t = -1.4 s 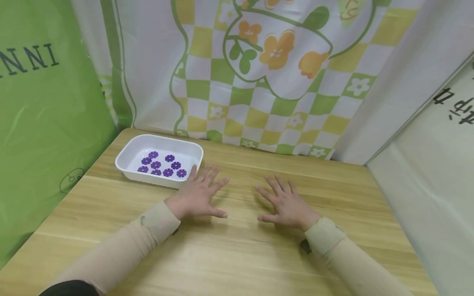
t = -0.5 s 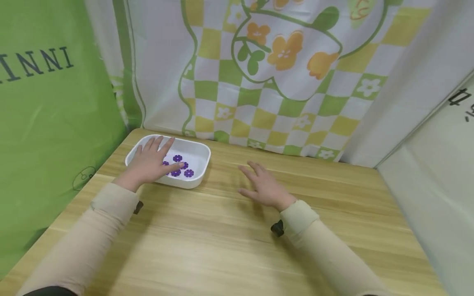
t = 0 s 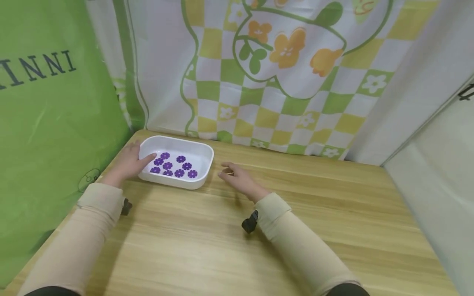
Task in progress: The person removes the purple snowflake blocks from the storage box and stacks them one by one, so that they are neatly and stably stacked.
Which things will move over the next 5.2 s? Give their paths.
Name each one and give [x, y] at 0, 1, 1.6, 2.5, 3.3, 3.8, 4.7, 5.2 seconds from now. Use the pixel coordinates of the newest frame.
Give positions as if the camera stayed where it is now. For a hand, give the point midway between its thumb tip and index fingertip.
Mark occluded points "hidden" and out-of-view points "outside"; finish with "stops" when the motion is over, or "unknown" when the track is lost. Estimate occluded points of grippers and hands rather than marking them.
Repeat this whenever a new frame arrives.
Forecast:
white plastic storage box: [176, 163] [185, 165] [201, 172] [220, 180] [229, 185] [236, 188] stops
left hand: [151, 146] [151, 157] [168, 165] [185, 174] [195, 178] [213, 176] [210, 181] [210, 180]
right hand: [223, 168] [223, 176] [243, 181] [262, 188] [274, 192] [278, 194] [278, 193] [264, 175]

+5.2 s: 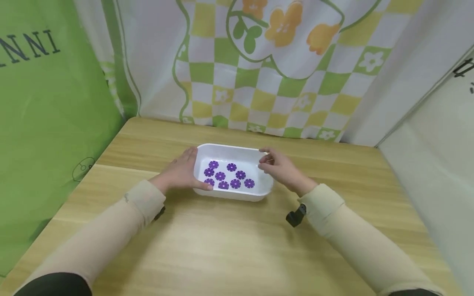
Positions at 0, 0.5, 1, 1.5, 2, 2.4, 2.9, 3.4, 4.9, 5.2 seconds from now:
purple snowflake block: [250, 183] [250, 183] [250, 183] [250, 183] [247, 182] [247, 183] [249, 160] [267, 154] [283, 181] [282, 183]
right hand: [261, 160] [254, 169] [253, 175] [253, 183] [253, 183] [253, 180] [257, 160] [274, 155] [288, 180] [288, 180]

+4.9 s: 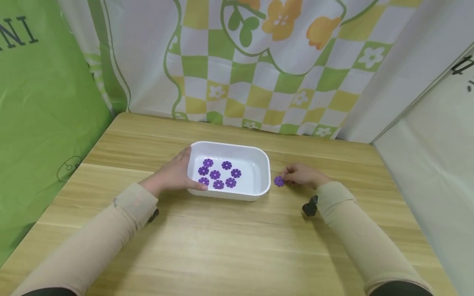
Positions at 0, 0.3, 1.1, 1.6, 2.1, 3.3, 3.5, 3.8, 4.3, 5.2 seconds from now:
purple snowflake block: [236, 173] [236, 173] [236, 173] [236, 173] [236, 173] [236, 174] [236, 175] [234, 173] [234, 163] [261, 156]
right hand: [285, 179] [284, 179] [252, 155] [243, 164] [243, 168] [243, 174] [243, 173] [241, 171] [241, 163] [268, 156]

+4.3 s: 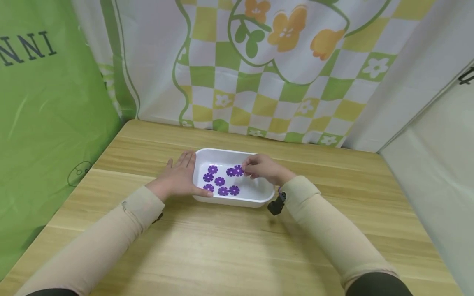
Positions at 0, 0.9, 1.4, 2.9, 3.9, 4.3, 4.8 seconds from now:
purple snowflake block: [238, 170] [265, 163] [280, 163] [287, 187] [283, 190] stops
right hand: [246, 170] [273, 163] [288, 163] [293, 186] [290, 188] [291, 187] [280, 169]

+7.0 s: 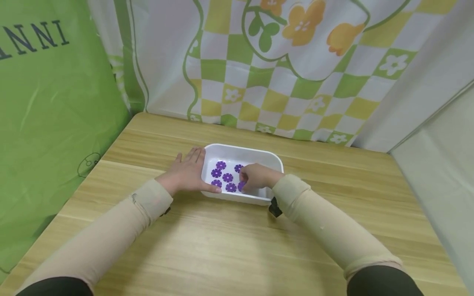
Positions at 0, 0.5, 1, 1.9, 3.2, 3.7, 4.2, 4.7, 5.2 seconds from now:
purple snowflake block: [241, 186] [248, 184] [250, 176] [265, 162] [292, 165] [295, 178] [294, 185] stops
right hand: [247, 187] [254, 182] [256, 174] [271, 161] [299, 165] [301, 177] [300, 184] stops

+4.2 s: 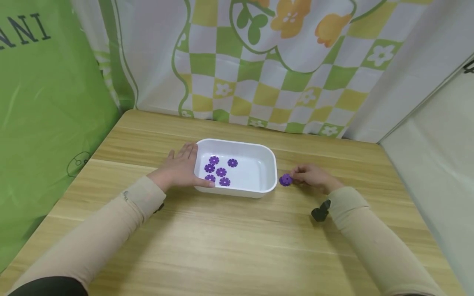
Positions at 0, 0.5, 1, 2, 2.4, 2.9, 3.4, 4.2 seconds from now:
right hand: [293, 177] [292, 177] [292, 177] [288, 163] [265, 149] [244, 145] [232, 149] [237, 158]

